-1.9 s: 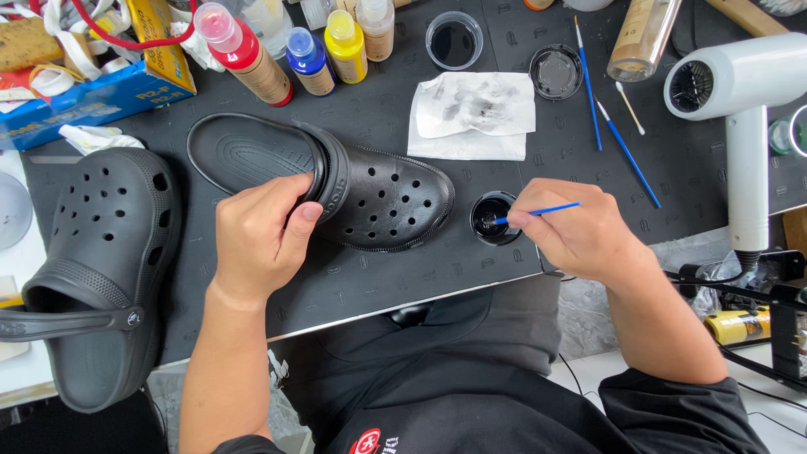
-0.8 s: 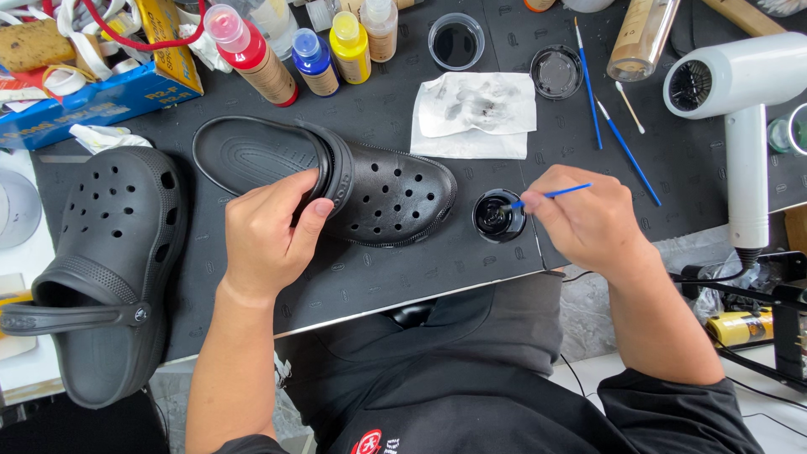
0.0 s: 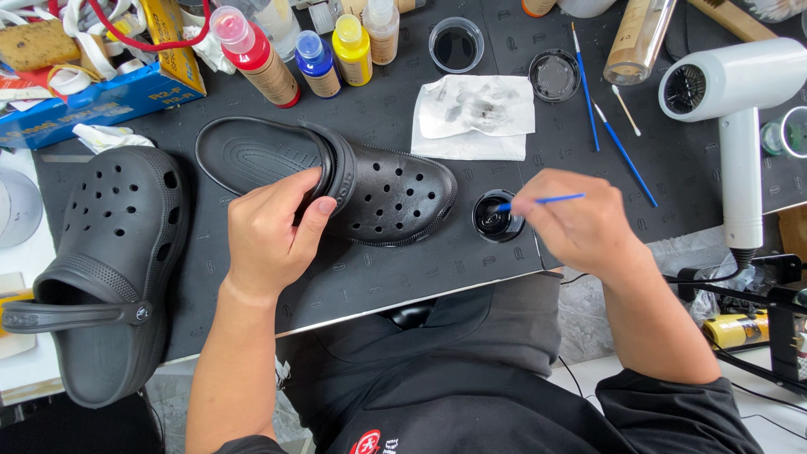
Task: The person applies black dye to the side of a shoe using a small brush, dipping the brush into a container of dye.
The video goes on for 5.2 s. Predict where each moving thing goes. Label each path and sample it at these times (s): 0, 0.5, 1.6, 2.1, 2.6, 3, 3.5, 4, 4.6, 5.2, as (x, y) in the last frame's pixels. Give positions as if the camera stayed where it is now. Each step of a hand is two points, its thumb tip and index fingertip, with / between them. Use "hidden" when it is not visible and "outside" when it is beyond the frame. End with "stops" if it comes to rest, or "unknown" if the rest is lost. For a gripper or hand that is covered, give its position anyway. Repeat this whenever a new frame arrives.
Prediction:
black Crocs clog: (334, 183) (334, 182) (332, 186) (336, 186) (334, 184) (333, 182) (324, 182) (311, 187) (307, 210) (320, 245)
small blue paintbrush: (538, 202) (529, 211) (543, 196) (555, 194) (557, 202) (552, 208) (558, 204) (557, 199) (558, 206) (557, 207)
left hand: (333, 196)/(316, 174) (338, 200)/(315, 167) (345, 208)/(314, 178) (321, 187)/(293, 157) (298, 181)/(273, 147) (303, 180)/(283, 151) (268, 197)/(277, 169) (252, 177)/(261, 176) (263, 232)/(248, 216) (261, 235)/(252, 224)
right hand: (520, 203)/(521, 207) (515, 214)/(517, 213) (529, 193)/(530, 199) (539, 189)/(538, 196) (538, 197)/(538, 203) (534, 202)/(534, 208) (538, 195)/(539, 205) (539, 186)/(540, 204) (538, 194)/(538, 211) (532, 197)/(537, 207)

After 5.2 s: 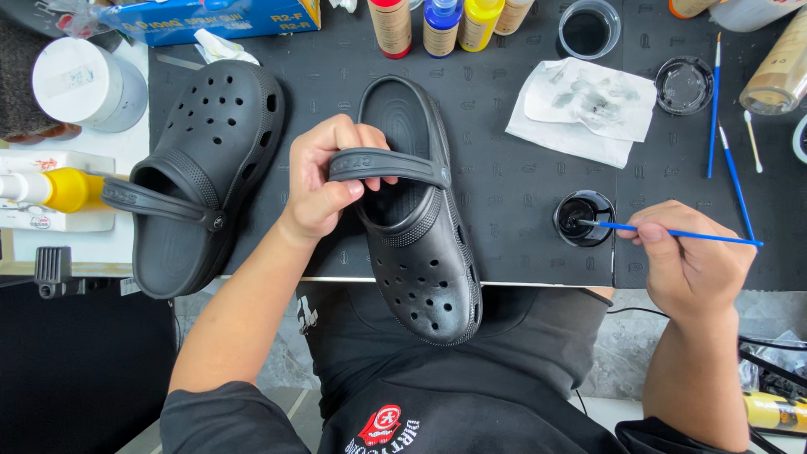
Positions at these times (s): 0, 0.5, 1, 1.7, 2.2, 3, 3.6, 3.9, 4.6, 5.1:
black Crocs clog: (412, 211) (419, 214) (425, 219) (418, 214) (406, 210) (411, 231) (402, 235) (405, 240) (417, 234) (416, 231)
left hand: (360, 186)/(349, 172) (362, 184)/(358, 167) (375, 187)/(377, 171) (351, 138)/(375, 143) (341, 115)/(366, 125) (364, 145)/(382, 156) (376, 143)/(412, 149) (359, 161)/(406, 141) (375, 243)/(392, 178) (369, 229)/(419, 199)
right hand: (642, 215)/(643, 227) (642, 216)/(644, 224) (657, 230)/(644, 230) (650, 235)/(642, 234) (660, 236)/(643, 231) (658, 234)/(647, 224) (658, 233)/(648, 223) (657, 228)/(648, 220) (662, 233)/(647, 228) (668, 239)/(655, 229)

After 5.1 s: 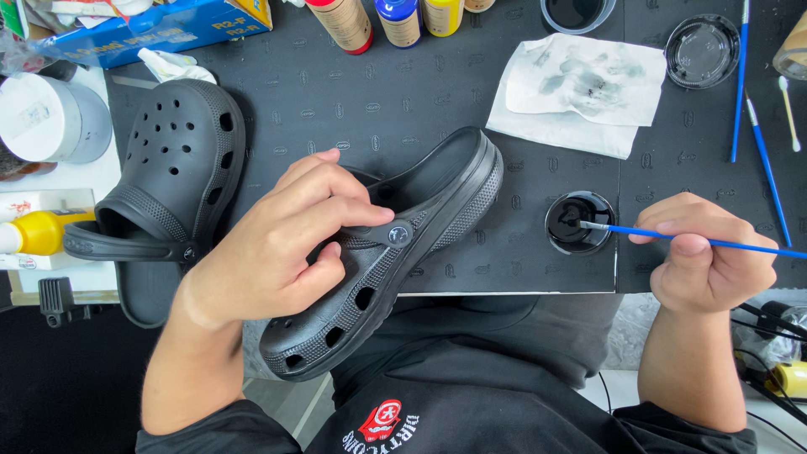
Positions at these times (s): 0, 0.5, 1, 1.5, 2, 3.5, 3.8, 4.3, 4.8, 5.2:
black Crocs clog: (382, 252) (386, 253) (394, 230) (386, 225) (391, 229) (406, 218) (406, 219) (405, 217) (404, 217) (401, 224)
small blue paintbrush: (696, 241) (712, 240) (714, 244) (701, 256) (720, 249) (597, 246) (618, 252) (605, 259) (597, 259) (626, 255)
left hand: (332, 252)/(381, 218) (331, 252)/(375, 217) (374, 227)/(379, 185) (373, 218)/(380, 176) (379, 235)/(388, 192) (396, 246)/(404, 215) (398, 248)/(406, 217) (396, 245)/(403, 213) (392, 246)/(399, 212) (390, 249)/(396, 214)
right hand: (684, 240)/(673, 221) (695, 239)/(675, 220) (708, 234)/(678, 223) (695, 244)/(669, 234) (806, 258)/(759, 245) (589, 237)/(580, 230) (634, 242)/(624, 233) (617, 252)/(604, 238) (575, 259)/(574, 244) (641, 249)/(618, 237)

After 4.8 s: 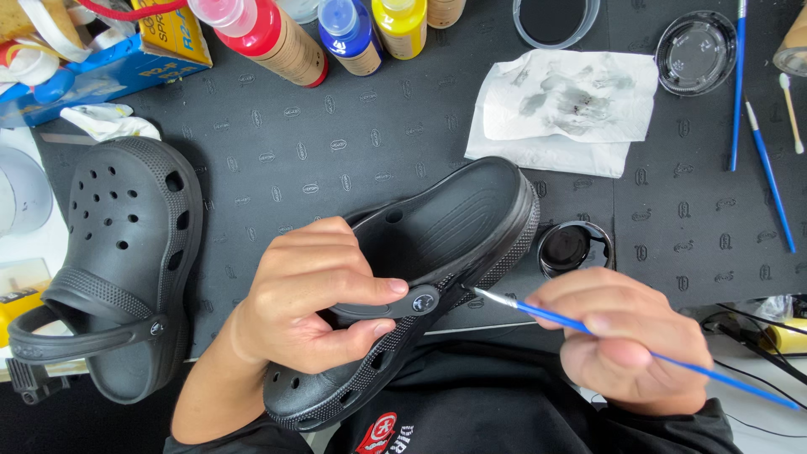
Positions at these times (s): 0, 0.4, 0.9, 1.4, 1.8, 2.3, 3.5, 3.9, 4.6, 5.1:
small blue paintbrush: (633, 346) (665, 329) (636, 340) (622, 313) (634, 308) (637, 304) (624, 329) (637, 329) (631, 313) (639, 310)
left hand: (391, 326)/(395, 290) (390, 326)/(391, 292) (390, 322)/(394, 288) (392, 326)/(401, 297) (394, 328)/(402, 298) (395, 325)/(404, 299) (391, 323)/(400, 289) (393, 326)/(403, 296) (403, 331)/(410, 312) (402, 326)/(410, 305)
right hand: (607, 356)/(602, 312) (687, 334)/(653, 296) (647, 346)/(616, 302) (631, 319)/(605, 290) (639, 300)/(610, 281) (659, 302)/(632, 281) (626, 325)/(599, 295) (647, 335)/(616, 296) (639, 306)/(607, 290) (659, 298)/(624, 284)

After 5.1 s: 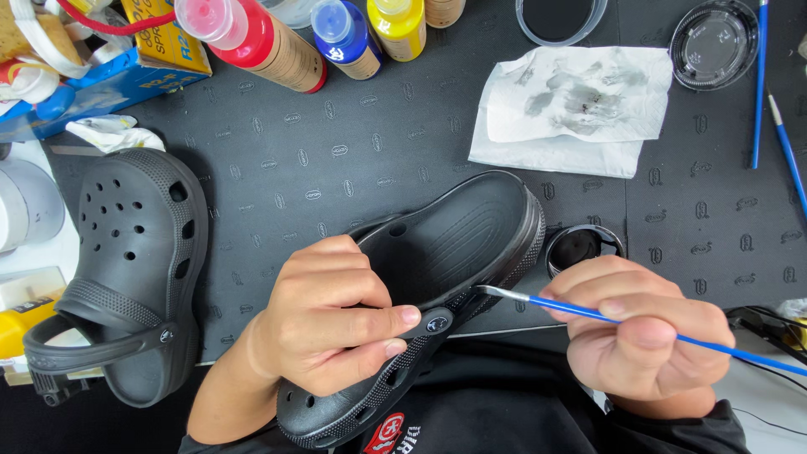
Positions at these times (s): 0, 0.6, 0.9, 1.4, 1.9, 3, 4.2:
small blue paintbrush: (647, 330) (655, 337) (661, 322) (676, 317) (674, 306) (683, 329) (541, 411)
left hand: (403, 342)/(409, 322) (403, 341)/(409, 322) (406, 342)/(411, 325) (411, 346)/(416, 329) (410, 344)/(416, 331) (405, 344)/(411, 326) (393, 339)/(398, 309)
right hand: (668, 320)/(632, 300) (693, 345)/(650, 308) (671, 308)/(642, 286) (697, 309)/(663, 287) (696, 293)/(668, 281) (705, 327)/(671, 296) outside/(547, 395)

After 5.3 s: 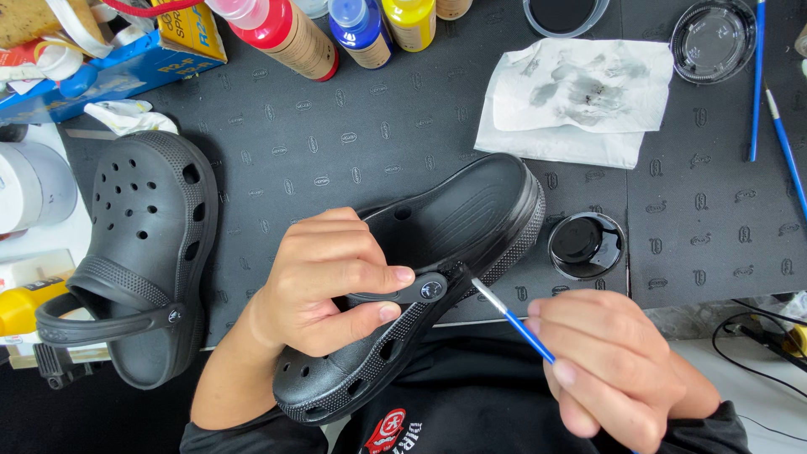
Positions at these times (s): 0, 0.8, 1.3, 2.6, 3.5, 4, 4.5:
small blue paintbrush: (562, 373) (581, 358) (563, 363) (550, 374) (619, 340) (532, 404) (663, 321)
right hand: (573, 430)/(577, 358) (590, 410)/(579, 335) (579, 420)/(573, 345) (547, 398)/(565, 358) (612, 339)/(589, 299) outside/(540, 391) (677, 332)/(651, 290)

